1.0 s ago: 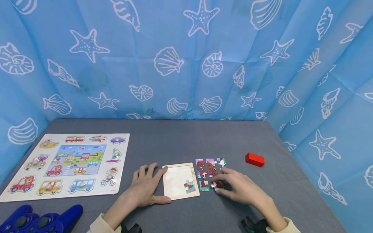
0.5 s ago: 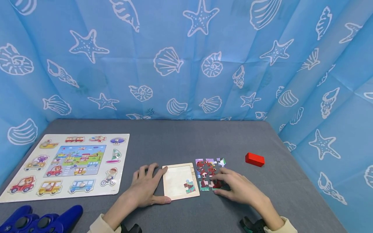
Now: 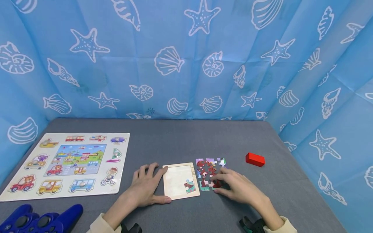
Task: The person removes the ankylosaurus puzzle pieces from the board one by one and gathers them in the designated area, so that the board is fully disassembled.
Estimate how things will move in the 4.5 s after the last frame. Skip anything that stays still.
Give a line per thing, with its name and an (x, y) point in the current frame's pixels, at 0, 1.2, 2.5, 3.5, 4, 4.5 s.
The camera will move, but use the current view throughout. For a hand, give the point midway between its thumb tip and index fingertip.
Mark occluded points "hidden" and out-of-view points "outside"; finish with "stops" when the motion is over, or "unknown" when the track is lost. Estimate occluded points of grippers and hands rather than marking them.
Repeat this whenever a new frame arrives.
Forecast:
teal and red jigsaw corner piece: (189, 187) (190, 188) (191, 188) (209, 183) (228, 184) (227, 184)
right hand: (215, 186) (191, 192) (192, 193) (211, 185) (229, 185) (229, 187)

